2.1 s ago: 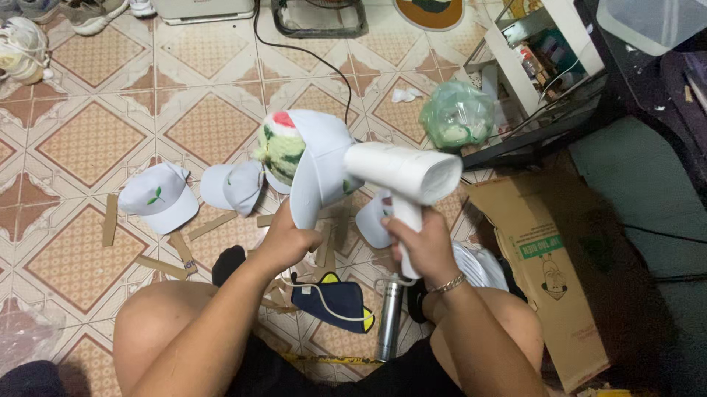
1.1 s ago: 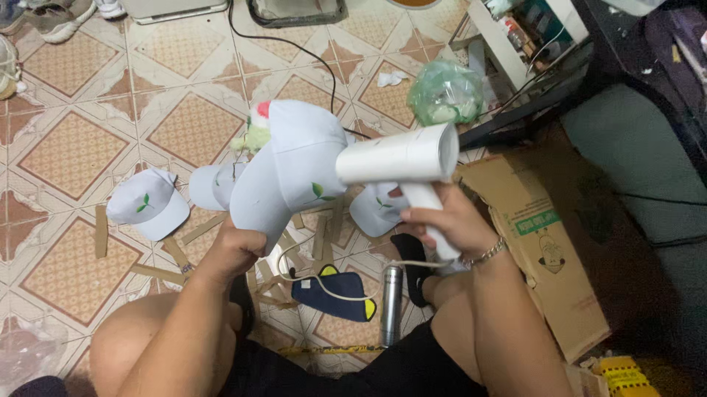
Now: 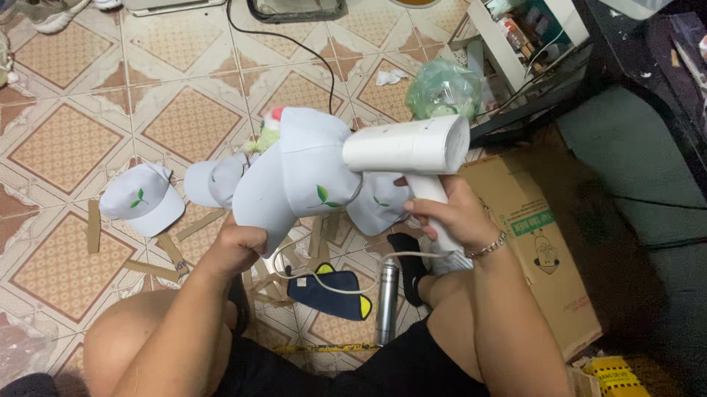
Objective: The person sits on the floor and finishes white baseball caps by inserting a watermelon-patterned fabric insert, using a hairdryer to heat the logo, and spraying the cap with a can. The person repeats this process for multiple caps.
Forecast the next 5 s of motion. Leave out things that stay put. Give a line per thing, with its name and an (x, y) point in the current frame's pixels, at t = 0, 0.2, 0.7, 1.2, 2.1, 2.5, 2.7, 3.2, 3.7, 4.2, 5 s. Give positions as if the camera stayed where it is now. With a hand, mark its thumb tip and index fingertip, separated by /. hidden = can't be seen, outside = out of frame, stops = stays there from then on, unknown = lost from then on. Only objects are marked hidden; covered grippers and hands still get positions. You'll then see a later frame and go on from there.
white baseball cap with green sprout logo: (300, 172) (295, 171) (293, 170) (292, 193) (300, 207) (276, 157) (277, 151) (279, 151) (281, 153) (273, 154) (276, 147)
white handheld steamer (hairdryer): (413, 163) (404, 178) (400, 174) (354, 201) (368, 193) (369, 181) (345, 184) (380, 163) (381, 174) (368, 184) (380, 177)
watermelon-patterned plush insert: (268, 130) (264, 130) (252, 133) (270, 159) hidden hidden hidden hidden hidden hidden (223, 129)
left hand: (258, 244)/(278, 206) (255, 243)/(278, 203) (267, 237)/(281, 204) (281, 227)/(287, 205) (277, 214)/(292, 205) (269, 198)/(275, 166) (265, 203)/(273, 161) (260, 210)/(273, 161) (254, 214)/(271, 162) (249, 215)/(269, 163) (270, 210)/(277, 171)
right hand: (406, 211)/(399, 186) (408, 222)/(401, 193) (393, 219)/(389, 196) (374, 233)/(368, 209) (385, 228)/(381, 205) (358, 221)/(364, 204) (338, 224)/(342, 209) (353, 208)/(356, 191) (359, 212)/(359, 196) (355, 218)/(352, 203) (368, 219)/(366, 207)

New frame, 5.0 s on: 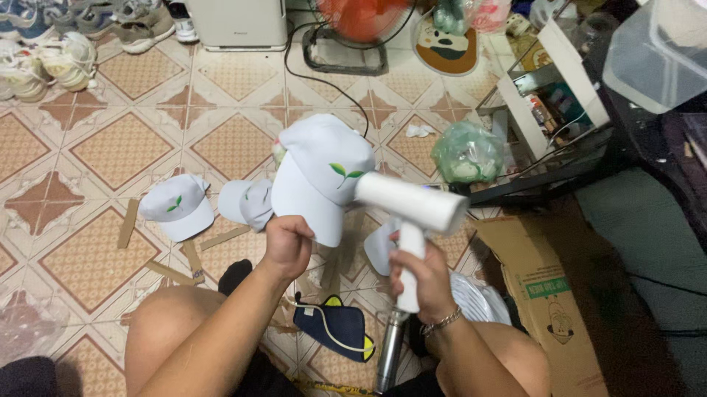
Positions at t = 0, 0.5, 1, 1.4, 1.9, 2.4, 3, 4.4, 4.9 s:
white baseball cap with green sprout logo: (320, 174) (390, 203) (383, 205) (376, 197) (353, 214) (323, 199) (326, 194) (322, 196) (352, 220)
white handheld steamer (hairdryer): (412, 215) (445, 193) (442, 204) (432, 206) (439, 200) (380, 232) (379, 232) (388, 225) (448, 191)
watermelon-patterned plush insert: (278, 151) (351, 173) (341, 181) (336, 170) (312, 186) (285, 187) (284, 183) (279, 180) hidden
left hand: (305, 230)/(317, 195) (366, 289)/(376, 220) (364, 255)/(377, 218) (356, 252)/(360, 205) (321, 236)/(344, 199) (316, 232)/(327, 197) (318, 234)/(327, 198) (305, 229)/(320, 191) (285, 205)/(328, 188)
right hand: (396, 252)/(395, 241) (422, 217)/(417, 209) (412, 224)/(412, 220) (402, 227)/(403, 222) (407, 228)/(409, 219) (375, 265)/(383, 242) (374, 265)/(381, 246) (384, 262)/(389, 242) (429, 214)/(418, 205)

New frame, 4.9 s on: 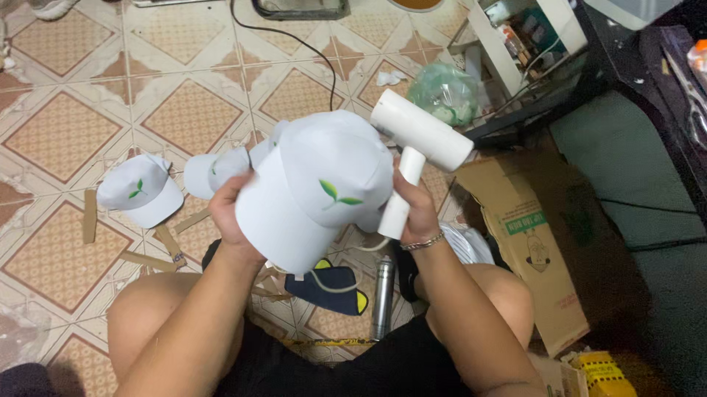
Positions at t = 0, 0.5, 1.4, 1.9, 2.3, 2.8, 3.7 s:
white baseball cap with green sprout logo: (318, 185) (333, 172) (283, 154) (290, 155) (286, 155) (286, 157) (281, 151)
white handheld steamer (hairdryer): (418, 143) (418, 168) (402, 174) (390, 174) (372, 192) (395, 168) (376, 185)
left hand: (240, 177)/(288, 154) (344, 235)/(340, 206) (281, 184)/(282, 167) (300, 215)/(303, 218) (300, 214)/(303, 217) (302, 218)/(305, 219) (295, 216)/(299, 218)
right hand: (400, 170)/(389, 162) (400, 168)/(380, 163) (389, 195)/(388, 196) (374, 201)/(377, 200) (369, 212)/(373, 207) (374, 198)/(378, 200) (373, 208)/(378, 196)

